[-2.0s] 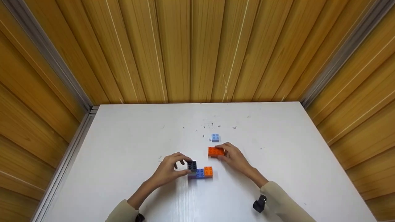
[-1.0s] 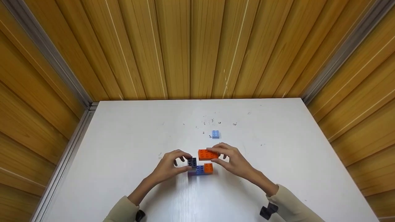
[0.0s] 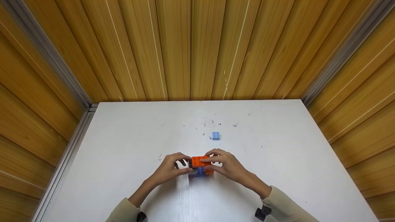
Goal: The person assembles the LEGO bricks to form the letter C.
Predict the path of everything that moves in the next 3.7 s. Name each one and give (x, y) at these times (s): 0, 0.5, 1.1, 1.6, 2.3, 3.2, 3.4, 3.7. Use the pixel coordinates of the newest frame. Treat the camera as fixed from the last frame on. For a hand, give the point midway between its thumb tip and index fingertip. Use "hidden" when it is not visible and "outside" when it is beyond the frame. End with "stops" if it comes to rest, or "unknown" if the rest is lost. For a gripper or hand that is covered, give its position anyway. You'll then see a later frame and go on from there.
right hand: (207, 167) (206, 165) (206, 166) (205, 166) (212, 152) (219, 137) (219, 140) (219, 143)

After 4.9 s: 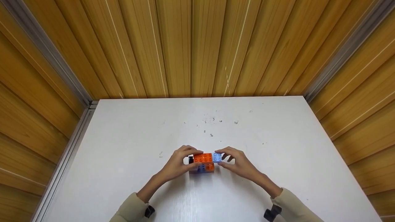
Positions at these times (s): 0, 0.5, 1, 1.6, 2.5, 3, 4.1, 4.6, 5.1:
left hand: (206, 160) (206, 161) (207, 161) (206, 161) (207, 161) (206, 161) (206, 161) (198, 160) (192, 169)

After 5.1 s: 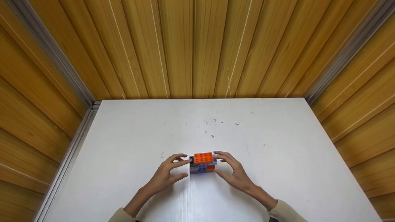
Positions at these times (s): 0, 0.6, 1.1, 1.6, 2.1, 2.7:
long orange LEGO brick: (203, 158) (203, 144) (203, 140) (202, 142) (202, 141) (200, 128)
small light blue LEGO brick: (215, 160) (211, 150) (211, 145) (210, 147) (210, 146) (207, 132)
multicolored LEGO assembly with blue base: (201, 168) (199, 163) (201, 161) (200, 162) (200, 160) (199, 145)
left hand: (193, 169) (195, 159) (197, 154) (196, 156) (196, 153) (193, 141)
right hand: (217, 166) (216, 154) (215, 148) (215, 151) (215, 155) (212, 140)

